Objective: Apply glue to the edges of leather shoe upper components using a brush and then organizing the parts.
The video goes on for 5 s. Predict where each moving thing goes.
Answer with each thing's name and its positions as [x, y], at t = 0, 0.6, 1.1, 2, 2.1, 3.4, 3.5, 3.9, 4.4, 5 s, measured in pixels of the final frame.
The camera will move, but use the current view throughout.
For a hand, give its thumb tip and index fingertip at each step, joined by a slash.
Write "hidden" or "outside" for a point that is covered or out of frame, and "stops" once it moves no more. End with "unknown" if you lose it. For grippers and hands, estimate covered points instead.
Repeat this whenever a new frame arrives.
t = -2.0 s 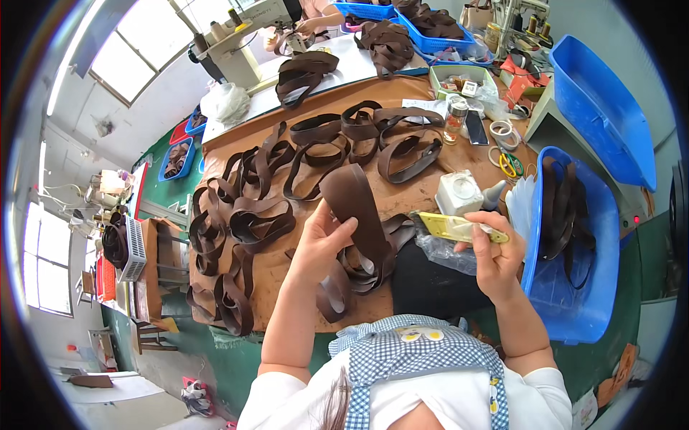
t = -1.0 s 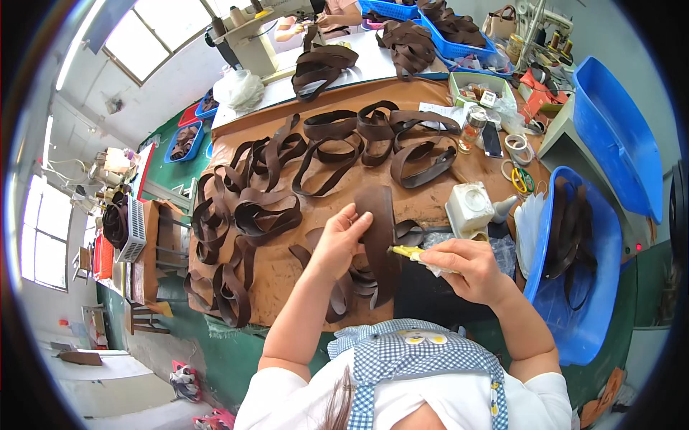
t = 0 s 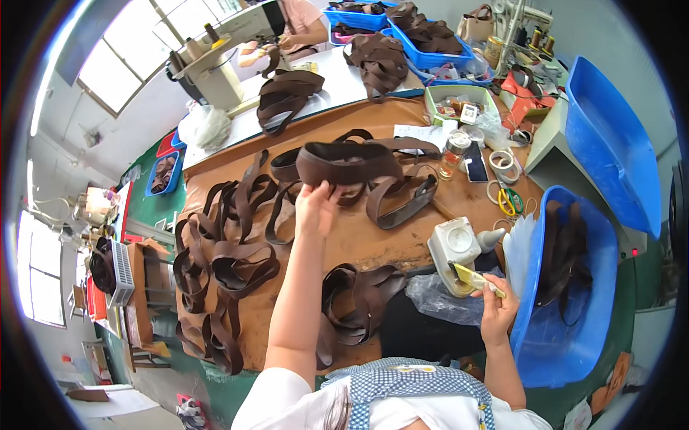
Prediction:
yellow glue brush: [474, 279] [478, 290] [484, 298] [491, 308] [490, 306] [475, 299] [461, 298] [421, 310] [400, 316] [416, 328]
brown leather loop: [347, 164] [364, 194] stops
brown leather loop: [325, 342] [325, 342] [325, 342] [310, 291] [303, 291] [325, 304] [323, 291] [349, 280] [346, 281] [356, 298]
left hand: [327, 183]/[322, 169] [332, 220]/[330, 213] [285, 331]/[282, 326] [263, 270]/[268, 269] [258, 262]/[267, 261] [324, 313]/[312, 288] [336, 313]/[322, 287] [355, 305]/[350, 290] [354, 303]/[350, 287] [344, 293]/[339, 263]
right hand: [486, 286]/[485, 276] [490, 296]/[488, 287] [493, 299]/[491, 291] [487, 303]/[486, 297] [492, 305]/[491, 298] [486, 290]/[483, 290] [479, 289]/[473, 289] [438, 314]/[434, 301] [416, 319]/[412, 308] [434, 336]/[429, 326]

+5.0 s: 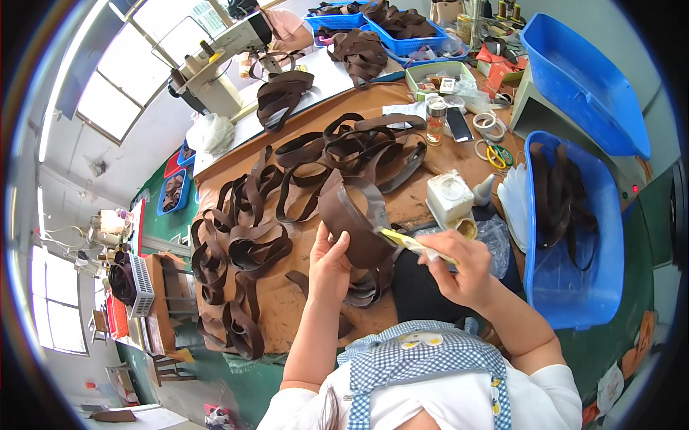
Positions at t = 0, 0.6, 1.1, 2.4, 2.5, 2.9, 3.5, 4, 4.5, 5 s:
yellow glue brush: [411, 244] [445, 222] [445, 211] [396, 248] [398, 250] [399, 254] [387, 235] [440, 227] [475, 228] [480, 247]
brown leather loop: [352, 220] [345, 196] [347, 197] [352, 236] [351, 238] [348, 238] [255, 304] [283, 326] stops
brown leather loop: [301, 285] [301, 285] [301, 285] [301, 285] [301, 285] [301, 285] [301, 285] [301, 285] [329, 284] [295, 231]
left hand: [346, 234]/[340, 211] [327, 219]/[333, 211] [339, 214]/[323, 182] [323, 215]/[323, 198] [322, 216]/[321, 200] [316, 219]/[316, 205] [247, 339]/[239, 331] [316, 350]/[317, 347] [304, 297]/[296, 287] [327, 267]/[303, 241]
right hand: [430, 252]/[422, 239] [470, 233]/[464, 223] [471, 222]/[467, 207] [435, 257]/[419, 250] [437, 258]/[422, 252] [438, 256]/[423, 252] [413, 231]/[402, 226] [454, 227]/[446, 220] [480, 228]/[479, 223] [486, 236]/[486, 233]

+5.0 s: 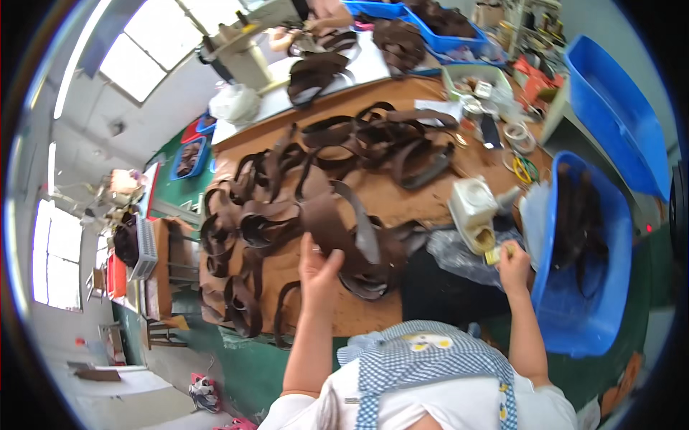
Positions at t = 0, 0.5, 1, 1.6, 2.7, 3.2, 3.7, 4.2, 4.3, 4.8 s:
yellow glue brush: [493, 256] [421, 200] [404, 223] [435, 249] [411, 223] [433, 230] [394, 225] [417, 254] [417, 252] [392, 193]
brown leather loop: [332, 217] [349, 195] [342, 201] [358, 229] [356, 217] [339, 211] [351, 222] [361, 228] [362, 227] [359, 235]
left hand: [341, 254]/[319, 225] [363, 250]/[351, 226] [363, 248]/[344, 218] [340, 227]/[347, 211] [354, 221]/[356, 201] [345, 221]/[334, 191] [342, 220]/[336, 190] [337, 218]/[336, 192] [341, 217]/[340, 190] [359, 238]/[353, 206]
right hand: [501, 246]/[501, 243] [444, 193]/[433, 188] [420, 222]/[413, 211] [452, 258]/[446, 245] [431, 222]/[423, 212] [453, 228]/[446, 219] [418, 226]/[407, 215] [453, 262]/[439, 255] [456, 262]/[441, 254] [433, 216]/[420, 202]

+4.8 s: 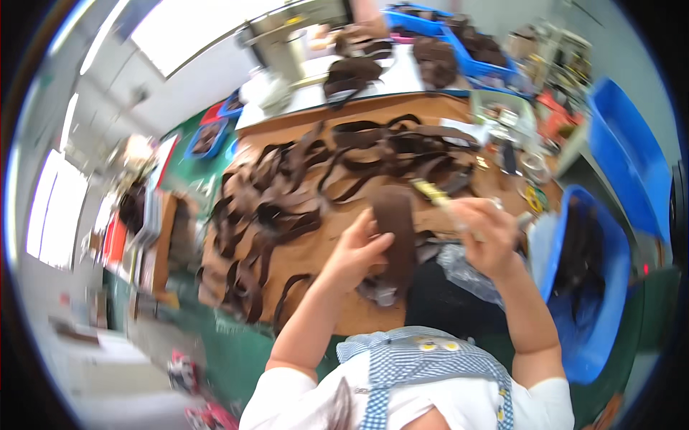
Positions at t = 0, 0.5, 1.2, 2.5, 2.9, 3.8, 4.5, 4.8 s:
yellow glue brush: [435, 196] [479, 226] [490, 250] [503, 272] [503, 252] [446, 231] [432, 232] [445, 252]
brown leather loop: [394, 231] [279, 229] [267, 266] stops
brown leather loop: hidden [371, 259] [371, 259] [367, 235] [386, 249] [388, 238] [393, 224] [388, 230]
left hand: [393, 235]/[389, 204] [276, 253]/[261, 240] [277, 286]/[279, 280] [364, 235]/[368, 222] [385, 261]/[391, 242] [385, 241]/[381, 219] [388, 223]/[382, 201] [371, 216]/[373, 201]
right hand: [467, 223]/[459, 208] [495, 231]/[491, 221] [507, 257]/[503, 248] [511, 267]/[510, 269] [518, 249]/[512, 247] [467, 227]/[461, 220] [449, 240]/[444, 226] [465, 262]/[460, 251]

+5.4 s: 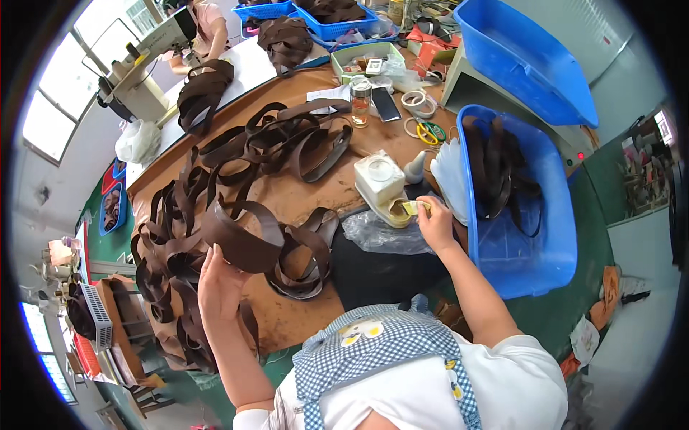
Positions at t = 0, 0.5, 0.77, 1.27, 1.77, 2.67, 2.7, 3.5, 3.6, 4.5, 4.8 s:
yellow glue brush: [412, 207] [420, 217] [395, 216] [281, 210] [293, 251] [301, 262] [299, 261] [373, 215] [375, 214] [418, 217] [420, 217]
brown leather loop: [241, 236] [81, 291] [103, 306] [139, 322] [138, 331] [173, 301] [169, 300] [162, 217] [189, 222] [220, 227] [220, 227]
brown leather loop: [298, 261] [298, 261] [298, 261] [298, 261] [298, 261] [298, 261] [298, 261] [298, 261] [298, 261] [313, 270] [307, 268]
left hand: [223, 255]/[226, 238] [235, 261]/[232, 233] [237, 254]/[226, 235] [259, 257]/[247, 234] [230, 245]/[232, 230] [216, 245]/[229, 232] [217, 246]/[231, 233] [225, 243]/[214, 235] [240, 245]/[231, 238] [305, 297]/[291, 290] [326, 278]/[311, 274]
right hand: [419, 204]/[419, 199] [428, 212]/[427, 208] [408, 202]/[404, 206] [294, 195]/[288, 193] [314, 247]/[298, 238] [336, 262]/[319, 261] [335, 261]/[317, 260] [388, 211]/[381, 205] [390, 211]/[383, 206] [429, 216]/[424, 210] [429, 215]/[426, 210]

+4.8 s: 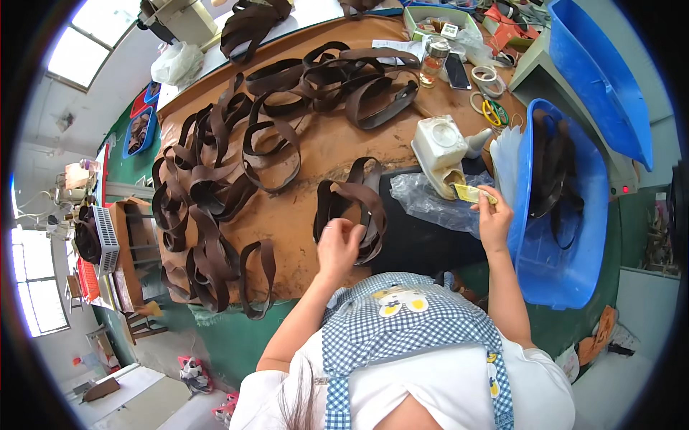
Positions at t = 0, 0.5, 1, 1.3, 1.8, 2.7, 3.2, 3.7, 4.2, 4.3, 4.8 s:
yellow glue brush: [472, 193] [460, 178] [468, 193] [453, 181] [401, 163] [431, 207] [428, 178] [384, 161] [418, 198] [417, 186] [374, 166]
brown leather loop: [351, 217] [358, 216] [304, 215] [316, 202] [319, 191] [326, 171] [312, 184] [325, 184] [299, 180] [300, 178] [311, 191]
left hand: [360, 232]/[345, 224] [352, 232]/[341, 233] [297, 219]/[289, 210] [321, 221]/[303, 185] unknown
right hand: [481, 194]/[479, 188] [467, 176]/[467, 173] [478, 185]/[476, 182] [474, 173]/[466, 173] [424, 159]/[412, 149] [449, 208]/[442, 199] [452, 179]/[442, 167] [402, 157]/[395, 147] [433, 198]/[425, 187] [436, 185]/[426, 174] [391, 162]/[383, 150]

